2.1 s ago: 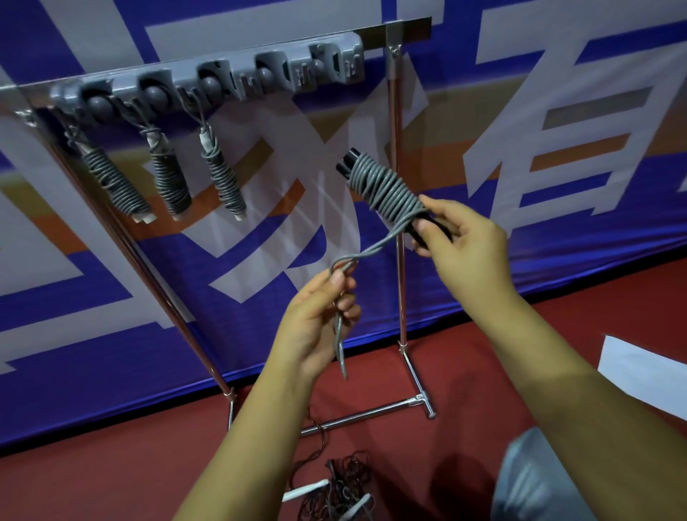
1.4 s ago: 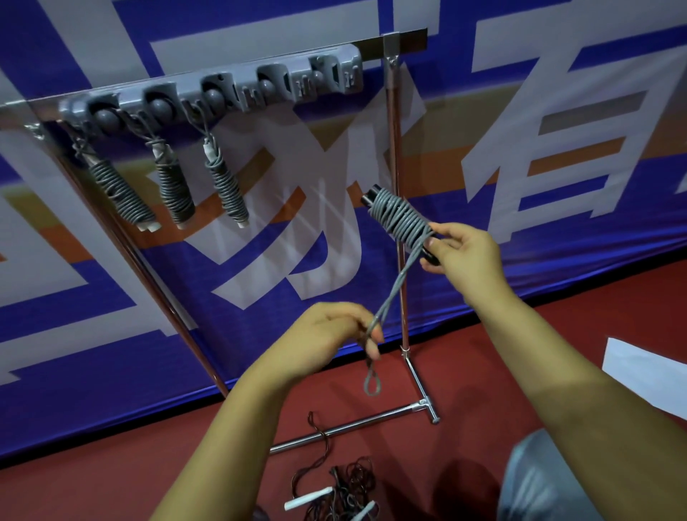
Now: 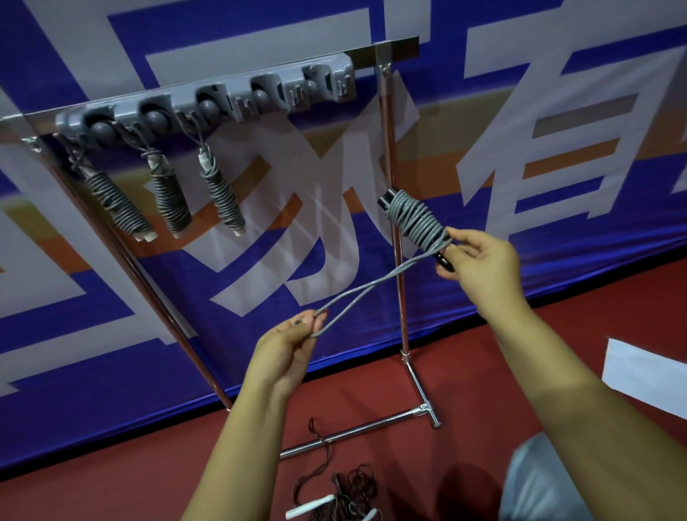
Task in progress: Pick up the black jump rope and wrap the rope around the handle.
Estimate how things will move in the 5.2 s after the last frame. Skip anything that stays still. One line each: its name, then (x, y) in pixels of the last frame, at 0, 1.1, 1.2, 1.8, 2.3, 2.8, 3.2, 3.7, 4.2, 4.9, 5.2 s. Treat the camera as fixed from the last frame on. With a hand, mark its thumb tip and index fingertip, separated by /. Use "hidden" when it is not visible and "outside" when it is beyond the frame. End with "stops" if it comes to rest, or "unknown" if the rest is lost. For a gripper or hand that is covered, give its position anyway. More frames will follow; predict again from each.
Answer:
black-handled jump rope with gray cord: (419, 226) (404, 230) (390, 241) (380, 270) (397, 251) (406, 244) (394, 245) (368, 258) (366, 268) (340, 269) (341, 267)
left hand: (311, 321)/(317, 312) (328, 300)/(321, 306) (303, 281)/(296, 287) (272, 292)/(262, 277) (304, 276)/(315, 290) (361, 342)/(362, 345) (366, 363)/(381, 324) (408, 281)/(409, 307) (389, 293)/(396, 323) (390, 310)/(365, 285) (389, 303)/(367, 281)
right hand: (443, 247)/(443, 229) (435, 254)/(432, 232) (418, 262)/(417, 242) (411, 287)/(408, 272) (424, 269)/(423, 253) (434, 264)/(434, 245) (425, 265)/(424, 244) (410, 281)/(402, 252) (401, 294)/(400, 272) (391, 293)/(373, 285) (391, 290)/(384, 279)

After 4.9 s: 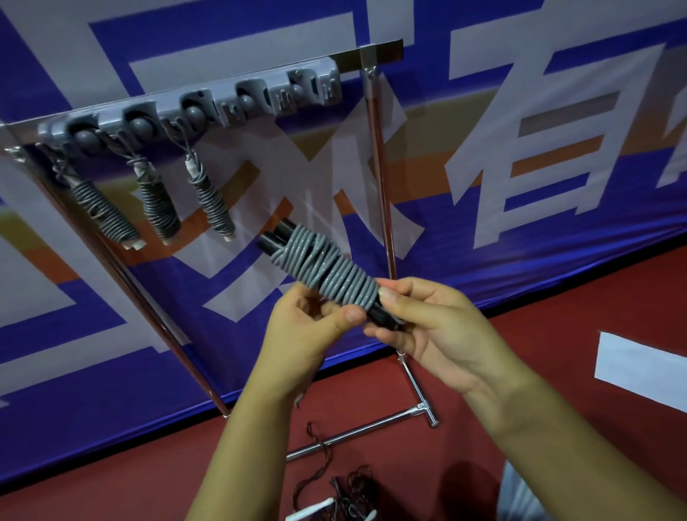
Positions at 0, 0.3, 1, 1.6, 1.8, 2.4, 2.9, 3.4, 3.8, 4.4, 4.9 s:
black-handled jump rope with gray cord: (327, 273) (329, 270) (348, 264) (348, 257) (349, 262) (335, 254) (341, 261) (341, 258) (337, 267) (338, 265) (366, 252)
left hand: (377, 312)/(353, 288) (377, 305)/(356, 284) (370, 304)/(363, 281) (365, 322)/(360, 278) (365, 301)/(367, 280) (362, 304)/(337, 291) (353, 303)/(365, 339) (361, 318)/(357, 301) (366, 316)/(359, 280) (388, 313)/(359, 270) (369, 288)/(391, 325)
right hand: (379, 295)/(362, 288) (380, 292)/(372, 281) (383, 302)/(383, 263) (395, 306)/(381, 286) (390, 310)/(381, 300) (374, 299)/(377, 290) (381, 302)/(381, 298) (393, 303)/(382, 302) (375, 305)/(359, 311) (376, 314)/(378, 290) (396, 300)/(401, 289)

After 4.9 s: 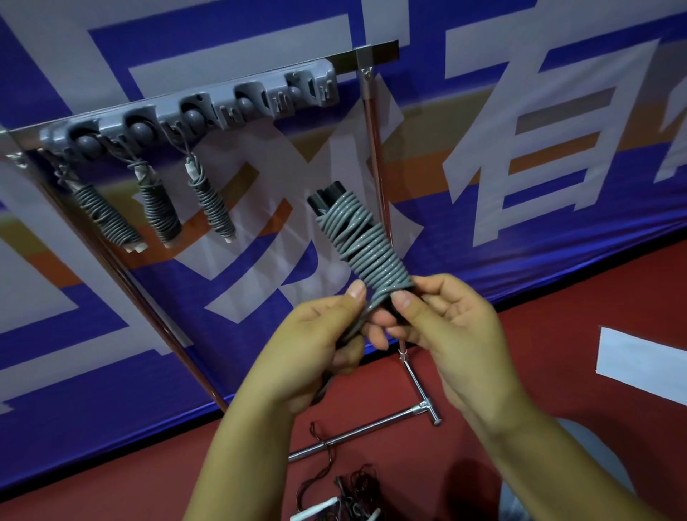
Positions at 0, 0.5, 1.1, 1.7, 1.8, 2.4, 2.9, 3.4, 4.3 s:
black-handled jump rope with gray cord: (365, 249) (363, 261) (355, 271) (355, 281) (354, 284) (338, 276) (329, 259) (359, 262) (338, 265)
left hand: (368, 285)/(391, 321) (375, 322)/(382, 319) (359, 313)/(373, 286) (390, 330)/(380, 328) (391, 333)/(386, 325) (383, 323)/(366, 285) (383, 293)/(357, 280) (368, 313)/(377, 311) (339, 298)/(343, 295)
right hand: (395, 296)/(400, 286) (396, 303)/(385, 298) (395, 298)/(379, 305) (391, 308)/(383, 306) (392, 310)/(381, 306) (391, 296)/(371, 307) (378, 318)/(377, 299) (405, 293)/(398, 303) (394, 296)/(371, 301)

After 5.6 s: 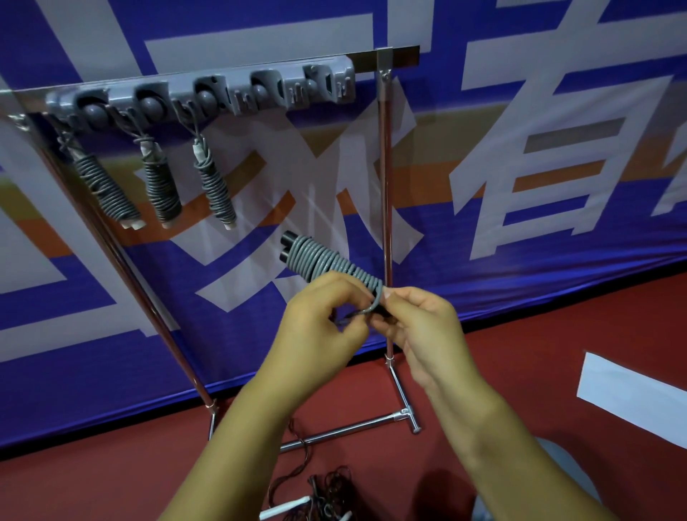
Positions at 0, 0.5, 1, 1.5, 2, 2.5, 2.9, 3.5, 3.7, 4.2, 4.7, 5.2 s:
black-handled jump rope with gray cord: (332, 272) (330, 279) (330, 274) (335, 264) (376, 228) (360, 214) (355, 212) (322, 245) (314, 258) (290, 358) (332, 348) (345, 329)
left hand: (358, 315)/(367, 310) (359, 340)/(387, 329) (355, 329)/(369, 342) (385, 346)/(366, 323) (361, 319)/(360, 324) (359, 290)/(350, 328) (348, 273)/(325, 263) (345, 316)/(346, 293) (328, 290)/(320, 289) (355, 277)/(340, 290) (328, 302)/(342, 317) (325, 275)/(341, 301)
right hand: (379, 289)/(371, 291) (377, 291)/(372, 294) (381, 286)/(376, 283) (378, 287)/(373, 278) (420, 253)/(418, 257) (410, 249)/(402, 251) (395, 254)/(384, 254) (388, 268)/(361, 266) (384, 276)/(354, 275) (359, 325)/(340, 329) (342, 329)/(348, 330) (345, 315)/(355, 283)

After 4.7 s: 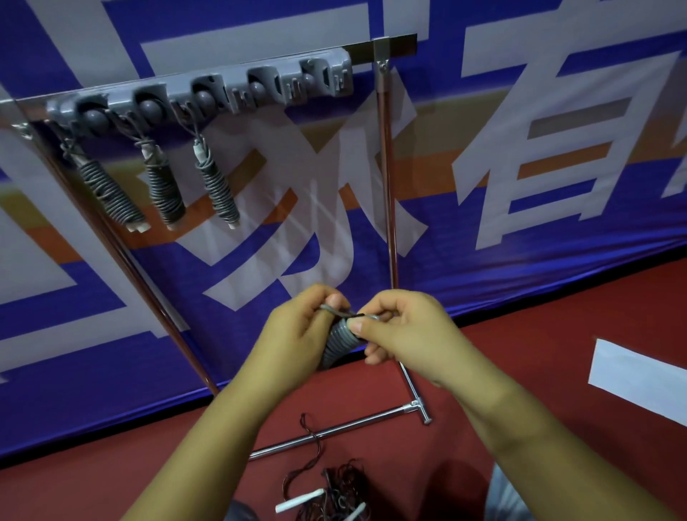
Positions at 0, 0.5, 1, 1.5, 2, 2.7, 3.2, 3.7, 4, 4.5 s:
black-handled jump rope with gray cord: (339, 342) (352, 323) (376, 335) (391, 344) (397, 345) (412, 343) (416, 351) (418, 340) (411, 328) (417, 346)
left hand: (334, 297)/(348, 311) (330, 270)/(346, 295) (346, 268)/(363, 283) (372, 289)/(387, 278) (386, 285)/(380, 293) (371, 281)/(386, 256) (362, 276)/(379, 263) (384, 266)/(365, 273) (373, 250)/(367, 258) (382, 272)/(392, 275)
right hand: (348, 323)/(354, 323) (351, 309)/(360, 276) (372, 300)/(369, 261) (392, 297)/(389, 260) (395, 283)/(388, 256) (379, 282)/(385, 267) (380, 279)/(384, 273) (387, 269)/(391, 260) (384, 262)/(387, 254) (396, 281)/(402, 277)

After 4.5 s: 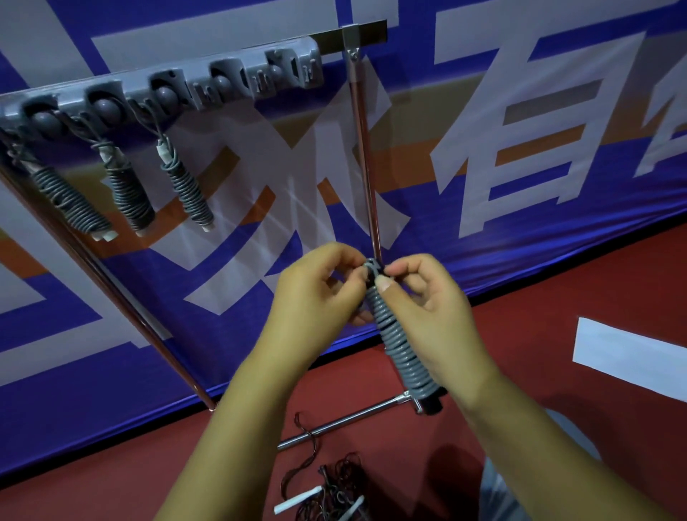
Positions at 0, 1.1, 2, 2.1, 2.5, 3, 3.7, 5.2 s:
black-handled jump rope with gray cord: (399, 344) (397, 325) (393, 331) (396, 326) (397, 331) (397, 338) (403, 357) (408, 382)
left hand: (361, 269)/(370, 272) (348, 267)/(344, 264) (347, 257)/(364, 248) (334, 256)/(357, 239) (348, 266)/(356, 256) (363, 274)/(353, 281) (361, 308)/(348, 292) (359, 336)/(367, 296)
right hand: (375, 278)/(381, 273) (353, 271)/(360, 258) (360, 262)/(364, 260) (367, 258)/(371, 255) (365, 267)/(368, 261) (362, 267)/(364, 263) (356, 293)/(352, 296) (362, 310)/(378, 305)

